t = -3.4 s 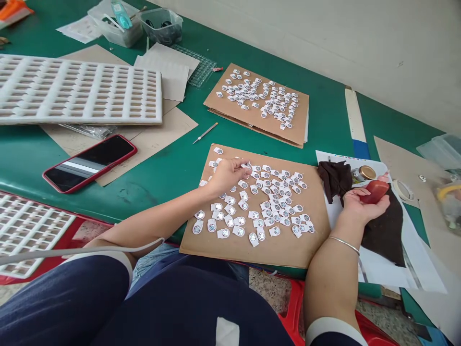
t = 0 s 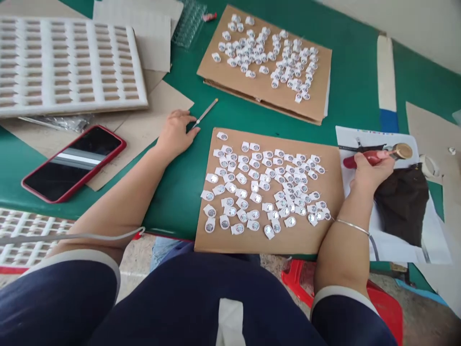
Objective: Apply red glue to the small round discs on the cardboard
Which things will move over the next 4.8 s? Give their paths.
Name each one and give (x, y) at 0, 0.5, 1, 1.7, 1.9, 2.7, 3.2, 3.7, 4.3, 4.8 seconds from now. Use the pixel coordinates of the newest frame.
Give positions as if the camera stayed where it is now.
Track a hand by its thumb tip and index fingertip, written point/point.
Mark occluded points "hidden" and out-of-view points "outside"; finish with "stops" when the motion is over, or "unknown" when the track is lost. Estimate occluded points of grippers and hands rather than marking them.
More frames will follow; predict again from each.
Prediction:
left hand: (199, 128)/(196, 120) (203, 128)/(197, 118) (201, 127)/(195, 117) (198, 126)/(194, 116) (198, 125)/(195, 115) (200, 123)/(196, 116) (206, 125)/(200, 110) (208, 126)/(202, 110) (203, 125)/(198, 116) (195, 125)/(193, 125)

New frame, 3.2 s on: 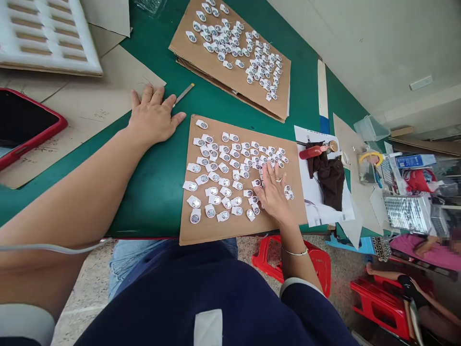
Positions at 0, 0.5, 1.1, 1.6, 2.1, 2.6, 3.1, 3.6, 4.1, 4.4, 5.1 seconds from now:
metal tweezers: hidden hidden hidden hidden hidden (316, 185) (278, 140) (239, 134) (236, 135) (234, 135) (242, 141)
left hand: (186, 113)/(176, 96) (188, 114)/(177, 96) (181, 112)/(174, 102) (170, 111)/(167, 111) (173, 108)/(165, 108) (172, 111)/(167, 110) (173, 111)/(170, 102) (173, 114)/(173, 106) stops
right hand: (255, 188)/(265, 165) (259, 185)/(243, 170) (255, 187)/(244, 177) (270, 181)/(264, 170) (319, 179)/(323, 180) (315, 182)/(316, 187) (287, 132)/(279, 136) (237, 129)/(236, 133) (234, 130)/(233, 135) (230, 133)/(230, 137) (240, 136)/(239, 141)

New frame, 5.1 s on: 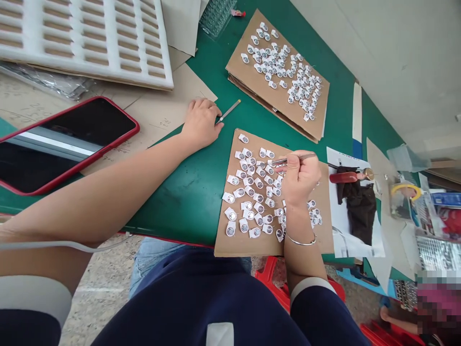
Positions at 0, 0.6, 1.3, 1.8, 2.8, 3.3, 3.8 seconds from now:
metal tweezers: (294, 160) (285, 160) (291, 161) (279, 162) (276, 163) (283, 166) (276, 167)
right hand: (294, 155)/(289, 158) (283, 158)/(278, 161) (287, 159)/(283, 160) (277, 160)/(273, 161) (273, 160)/(270, 164) (282, 164)/(278, 165) (274, 166)/(270, 169)

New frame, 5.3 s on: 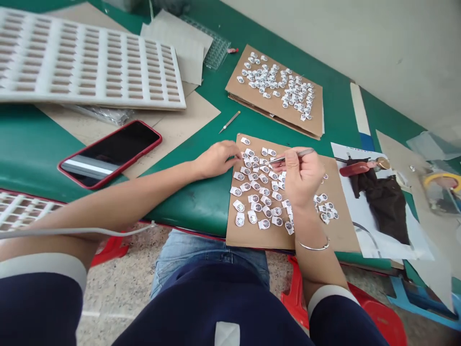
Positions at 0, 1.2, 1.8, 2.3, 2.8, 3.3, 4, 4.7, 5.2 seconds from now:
metal tweezers: (285, 159) (269, 162) (269, 164) (273, 168) (269, 167) (273, 167) (283, 163) (289, 168) (283, 168)
left hand: (240, 159)/(243, 160) (240, 168)/(245, 170) (242, 165)/(243, 168) (240, 169)/(242, 169) (236, 173)/(239, 173) (237, 173)/(237, 173) (239, 172)/(239, 171) stops
right hand: (289, 152)/(284, 155) (267, 160)/(266, 164) (271, 162)/(268, 164) (271, 167)/(269, 169) (265, 166)/(264, 169) (275, 164)/(271, 165) (281, 161)/(277, 164) (289, 164)/(283, 169) (281, 166)/(277, 169)

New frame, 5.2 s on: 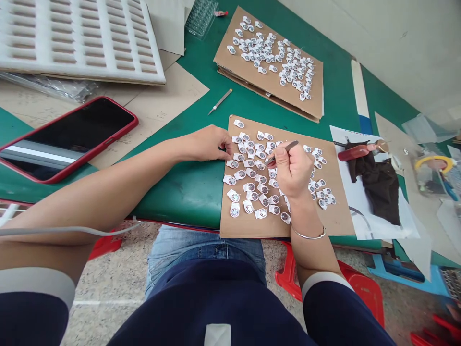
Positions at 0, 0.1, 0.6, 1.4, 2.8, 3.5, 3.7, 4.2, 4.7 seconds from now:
metal tweezers: (281, 153) (280, 153) (275, 154) (308, 139) (269, 110) (262, 110) (262, 109) (289, 111) (282, 114)
left hand: (233, 159)/(232, 159) (233, 159)/(232, 159) (234, 158)/(232, 158) (233, 156)/(232, 157) (239, 131)/(242, 120) stops
right hand: (279, 150)/(274, 154) (277, 150)/(274, 155) (272, 151)/(269, 156) (310, 133)/(301, 136) (275, 101)/(271, 108) (263, 102)/(262, 110) (263, 101)/(262, 109) (291, 103)/(286, 112) (284, 107)/(279, 115)

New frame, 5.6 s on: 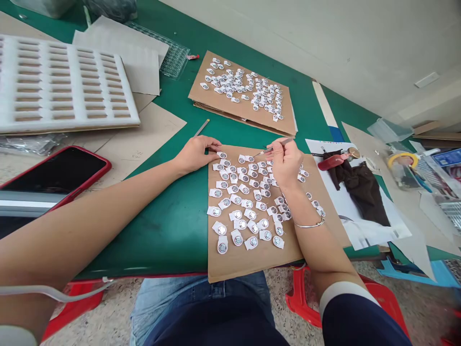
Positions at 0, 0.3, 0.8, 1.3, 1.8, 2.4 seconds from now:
metal tweezers: (274, 147) (270, 148) (271, 149) (301, 147) (334, 142) (282, 152)
right hand: (276, 144)/(272, 147) (273, 144)/(269, 148) (273, 144)/(270, 148) (309, 141)/(301, 145) (331, 138)/(317, 142) (285, 147)/(280, 151)

